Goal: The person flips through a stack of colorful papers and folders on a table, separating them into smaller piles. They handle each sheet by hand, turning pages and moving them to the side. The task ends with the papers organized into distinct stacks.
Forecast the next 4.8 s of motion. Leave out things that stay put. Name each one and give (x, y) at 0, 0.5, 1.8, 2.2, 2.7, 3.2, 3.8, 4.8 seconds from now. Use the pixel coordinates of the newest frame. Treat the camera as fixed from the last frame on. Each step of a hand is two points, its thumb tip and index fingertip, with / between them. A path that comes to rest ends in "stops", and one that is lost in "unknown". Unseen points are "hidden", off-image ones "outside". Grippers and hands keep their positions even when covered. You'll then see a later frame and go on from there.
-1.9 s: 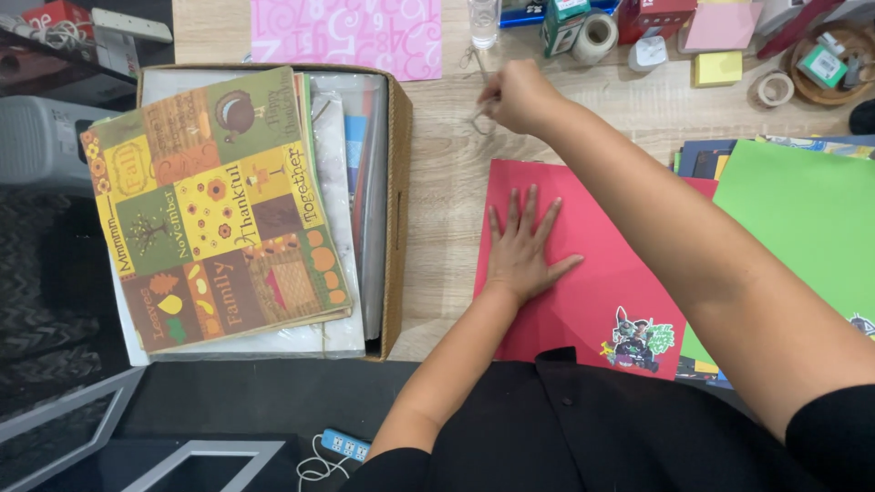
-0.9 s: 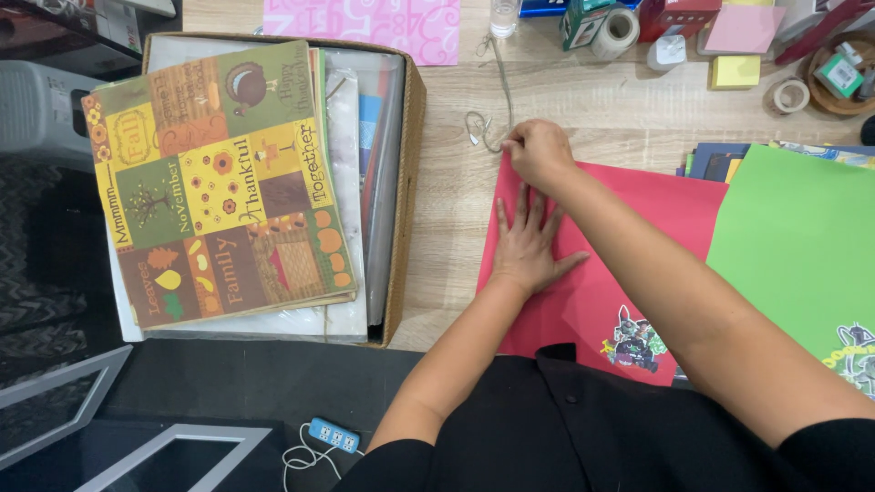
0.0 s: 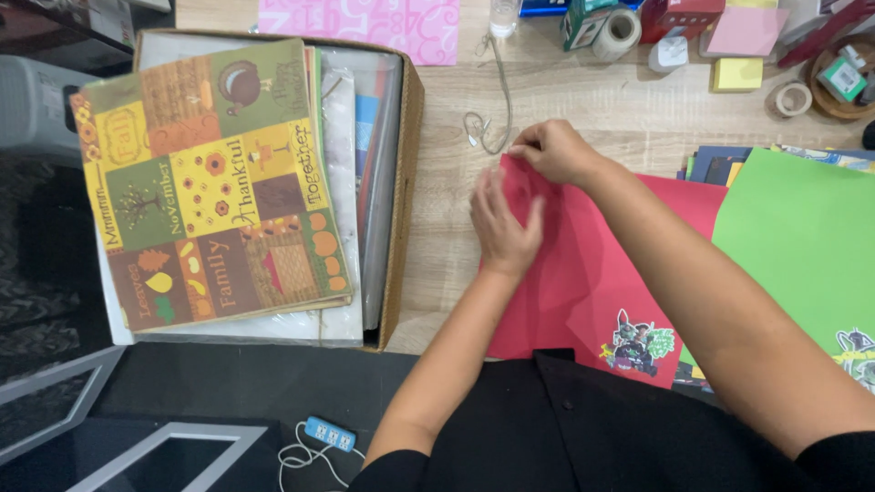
red paper sheet with sticker: (599, 268) (587, 266) (591, 261) (591, 262) (594, 258) (597, 265) (602, 186) hidden
left hand: (545, 204)/(504, 171) (503, 164)/(503, 169) (506, 172)/(494, 192) (503, 172)/(490, 195) (513, 174)/(512, 163) (512, 172)/(516, 182) (433, 118)/(452, 136) (570, 188)/(575, 190)
right hand: (511, 152)/(511, 154) (514, 162)/(516, 161) (506, 161)/(505, 161) (521, 119)/(529, 143) (562, 177)/(561, 174) (564, 186)/(562, 182) (701, 234)/(703, 200) unknown

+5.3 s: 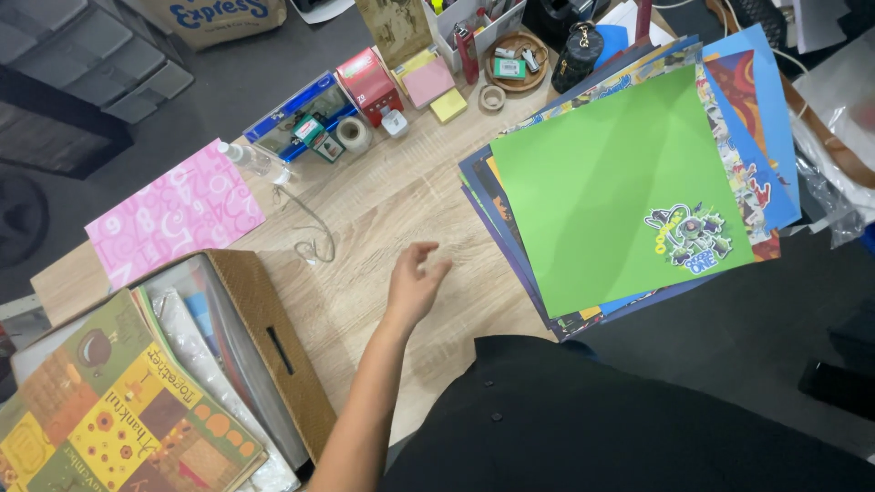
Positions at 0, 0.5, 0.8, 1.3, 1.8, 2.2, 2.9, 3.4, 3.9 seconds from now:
paper stack with green top sheet: (622, 189) (622, 189) (611, 201) (616, 199) (646, 213) (640, 242) (640, 212) (660, 226) (504, 251)
left hand: (451, 260)/(436, 242) (521, 167)/(490, 121) (509, 169)/(480, 150) (513, 219)/(502, 217) (548, 229)/(523, 201) (532, 240)/(508, 213) (552, 222)/(538, 208) (557, 223)/(536, 205) (380, 278)/(352, 255)

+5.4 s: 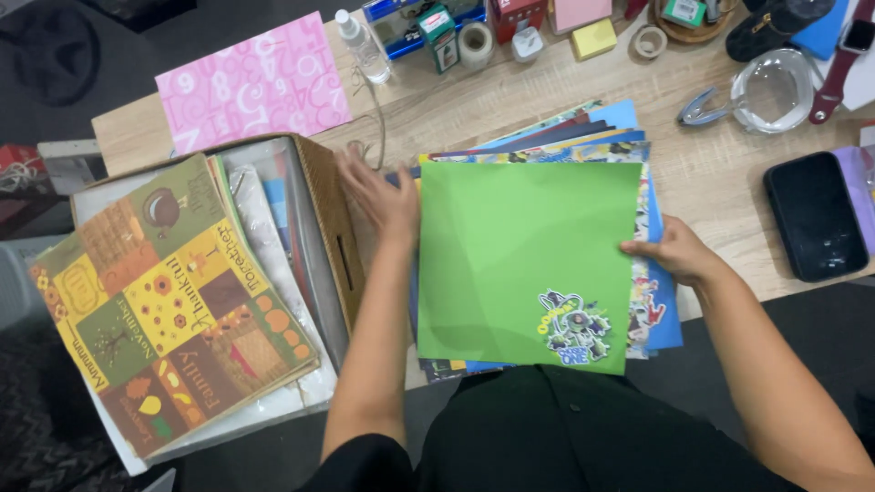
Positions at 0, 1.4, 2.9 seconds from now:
paper stack with green top sheet: (530, 260) (521, 263) (509, 255)
left hand: (401, 167)/(354, 147) (428, 197)/(385, 175) (515, 218)/(522, 216)
right hand: (623, 249)/(623, 232) (608, 234)/(639, 178) (496, 190)/(470, 193)

